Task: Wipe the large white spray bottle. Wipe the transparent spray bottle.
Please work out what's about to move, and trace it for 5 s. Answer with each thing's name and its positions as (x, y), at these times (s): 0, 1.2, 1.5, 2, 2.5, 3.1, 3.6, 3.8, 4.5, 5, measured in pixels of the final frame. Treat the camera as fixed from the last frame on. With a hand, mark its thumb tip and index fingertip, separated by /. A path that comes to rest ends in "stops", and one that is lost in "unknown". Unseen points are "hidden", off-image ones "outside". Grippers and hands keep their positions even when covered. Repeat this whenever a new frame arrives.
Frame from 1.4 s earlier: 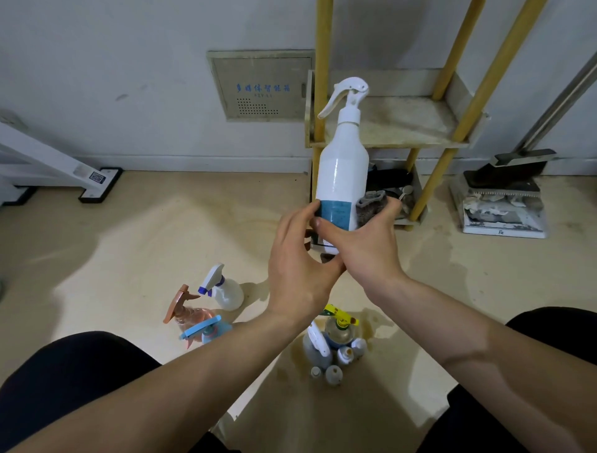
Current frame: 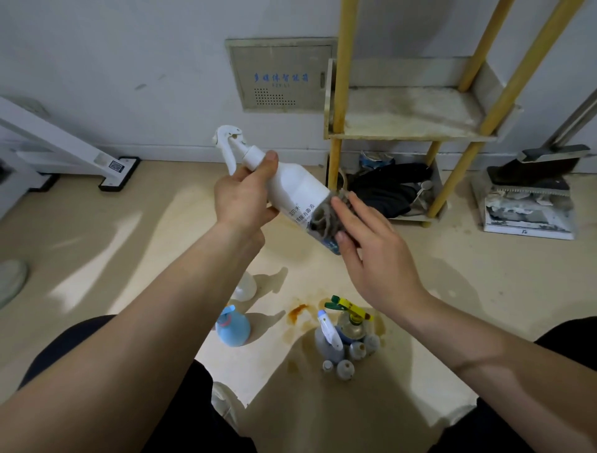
large white spray bottle: (291, 191) (237, 262) (249, 241) (227, 230) (219, 254) (218, 246) stops
transparent spray bottle with yellow-green trigger: (352, 323) (352, 323) (352, 323) (352, 323) (352, 323) (352, 323) (352, 323) (352, 323) (355, 321) (366, 281)
gray cleaning cloth: (326, 219) (268, 264) (273, 242) (247, 231) (237, 248) (269, 236) (377, 272) (410, 297) (403, 295) (375, 238)
left hand: (276, 153)/(276, 161) (240, 227)/(231, 217) (257, 221)/(245, 208) (227, 214)/(222, 213) (211, 246)/(210, 240) (198, 241)/(192, 226) (308, 299)/(307, 288) (336, 309)/(333, 289) (349, 304)/(349, 299) (371, 250)/(364, 247)
right hand: (342, 230)/(336, 197) (265, 239)/(240, 224) (273, 218)/(248, 214) (246, 216)/(227, 211) (239, 236)/(221, 236) (269, 221)/(249, 216) (372, 249)/(351, 239) (409, 274)/(388, 263) (400, 277)/(391, 265) (382, 231)/(370, 212)

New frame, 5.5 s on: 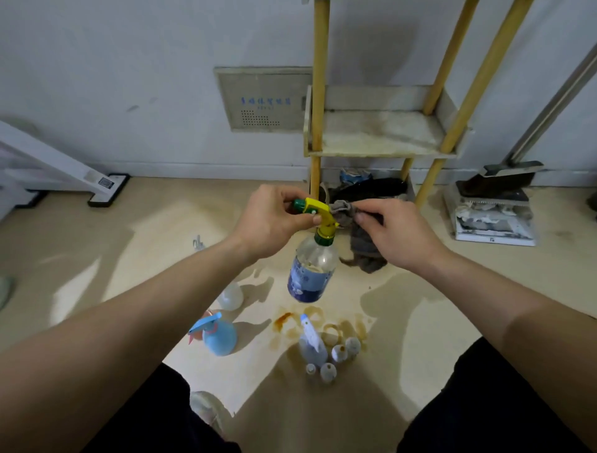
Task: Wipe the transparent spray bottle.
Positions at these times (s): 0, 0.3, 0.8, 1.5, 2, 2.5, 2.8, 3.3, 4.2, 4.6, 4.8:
transparent spray bottle with yellow-green trigger: (313, 259) (319, 266) (311, 242) (305, 244) (315, 246) (318, 230) (324, 224) (303, 199) (313, 198) (307, 201) (302, 206)
gray cleaning cloth: (359, 235) (316, 217) (332, 224) (321, 218) (332, 209) (343, 194) (353, 186) (304, 192) (341, 204) (332, 192) (315, 195)
left hand: (320, 219)/(317, 211) (314, 228)/(316, 213) (294, 198)/(293, 193) (301, 188)/(295, 183) (316, 192)/(311, 182) (314, 256)/(308, 220) (323, 242)/(316, 215) (312, 218)/(306, 192) (300, 214)/(296, 192) (302, 217)/(304, 192) (310, 222)/(306, 205)
right hand: (358, 212)/(343, 206) (325, 214)/(315, 194) (336, 209)/(322, 212) (309, 225)/(308, 210) (313, 209)/(316, 195) (325, 190)/(322, 181) (336, 179)/(333, 173) (313, 204)/(309, 171) (337, 202)/(323, 191) (325, 199)/(316, 186) (313, 206)/(311, 175)

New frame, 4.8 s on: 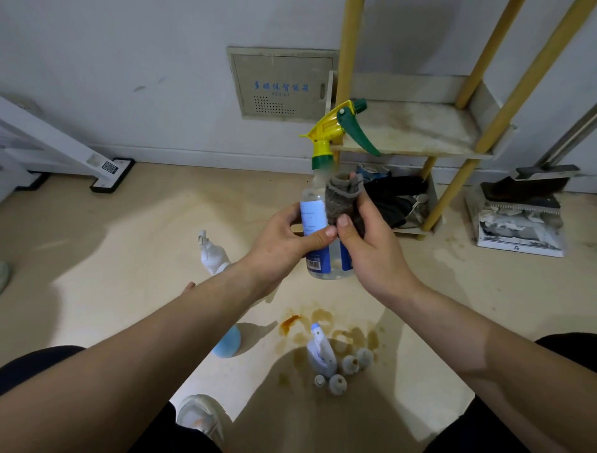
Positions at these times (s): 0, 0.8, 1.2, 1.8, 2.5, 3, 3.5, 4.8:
transparent spray bottle with yellow-green trigger: (325, 210) (333, 219) (336, 221) (336, 203) (333, 200) stops
gray cleaning cloth: (343, 199) (355, 195) (349, 192) (366, 214) (363, 192) (357, 187) (364, 192) (363, 189)
left hand: (335, 231)/(329, 208) (351, 238)/(337, 210) (358, 240)/(339, 212) (318, 220)/(316, 192) (314, 215)/(309, 200) (333, 217)/(306, 199) (319, 214)/(320, 208) (323, 220)/(311, 184)
right hand: (340, 212)/(340, 175) (350, 197)/(342, 186) (346, 193)/(337, 180) (363, 200)/(345, 197) (351, 198)/(347, 178) (346, 200)/(343, 170) (353, 202)/(344, 182) (347, 200)/(342, 179)

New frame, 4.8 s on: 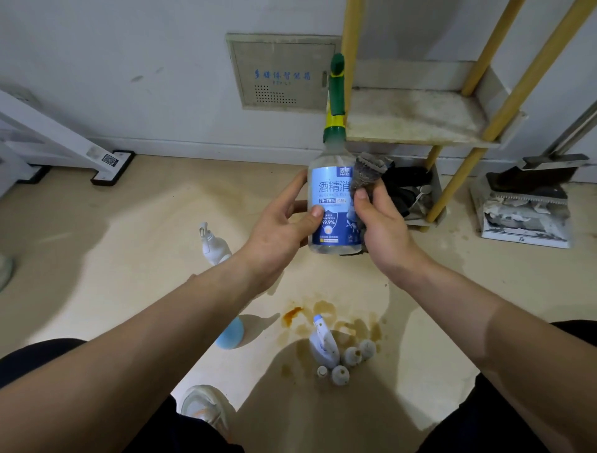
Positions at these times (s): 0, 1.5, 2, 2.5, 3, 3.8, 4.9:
transparent spray bottle with yellow-green trigger: (334, 187) (334, 229) (327, 238) (324, 247) (319, 242) (327, 243) (326, 237)
gray cleaning cloth: (367, 177) (325, 188) (350, 175) (339, 199) (353, 228) (362, 196) (354, 186)
left hand: (326, 210)/(314, 173) (342, 231)/(318, 185) (343, 225)/(329, 181) (352, 240)/(330, 192) (335, 216)/(304, 182) (316, 209)/(313, 192) (319, 205)/(305, 197)
right hand: (351, 190)/(345, 168) (335, 199)/(314, 177) (347, 180)/(326, 172) (343, 200)/(320, 190) (348, 208)/(329, 202) (349, 198)/(339, 184) (343, 198)/(338, 168)

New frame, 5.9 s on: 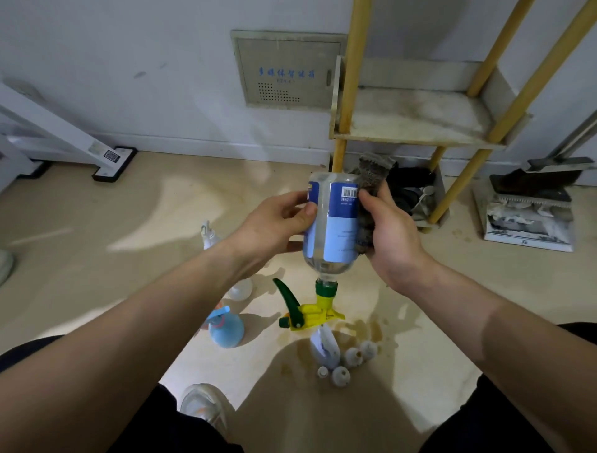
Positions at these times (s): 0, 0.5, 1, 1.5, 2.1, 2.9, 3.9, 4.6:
transparent spray bottle with yellow-green trigger: (330, 242) (333, 245) (331, 236) (330, 225) (316, 249) (328, 193) (327, 190) (349, 217)
gray cleaning cloth: (369, 191) (369, 191) (369, 179) (351, 169) (331, 222) (362, 198) (356, 231) (381, 190)
left hand: (315, 205)/(324, 200) (330, 219)/(312, 212) (338, 208)/(337, 218) (360, 238)/(338, 185) (313, 267)/(321, 220) (328, 205)/(303, 191) (325, 197)/(311, 177) (354, 237)/(342, 187)
right hand: (356, 191)/(348, 170) (357, 193)/(353, 171) (349, 189)/(355, 161) (357, 188)/(360, 145) (332, 237)/(332, 220) (321, 226)/(346, 193) (354, 180)/(334, 178) (358, 179)/(354, 179)

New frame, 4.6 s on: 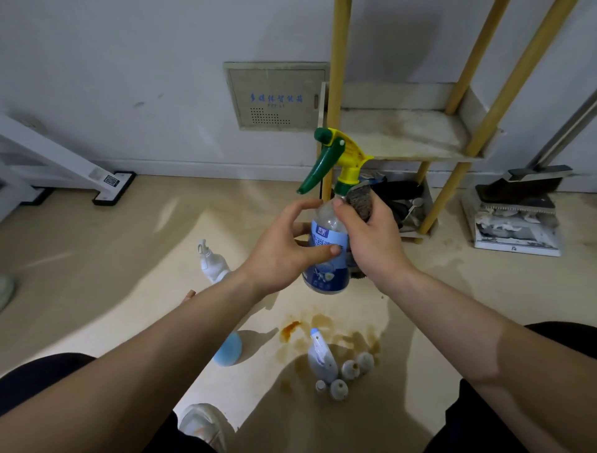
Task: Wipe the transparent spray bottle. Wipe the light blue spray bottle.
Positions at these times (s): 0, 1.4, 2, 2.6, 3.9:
transparent spray bottle with yellow-green trigger: (332, 231) (248, 260) (249, 265) (251, 281) (251, 281)
gray cleaning cloth: (360, 205) (300, 261) (299, 269) (325, 277) (365, 310)
left hand: (338, 249)/(325, 204) (249, 234)/(245, 231) (238, 250)/(242, 245) (314, 276)/(309, 258) (313, 326)/(310, 310)
right hand: (338, 196)/(335, 197) (291, 258)/(299, 262) (293, 267)/(296, 269) (304, 254)/(307, 257) (359, 320)/(366, 303)

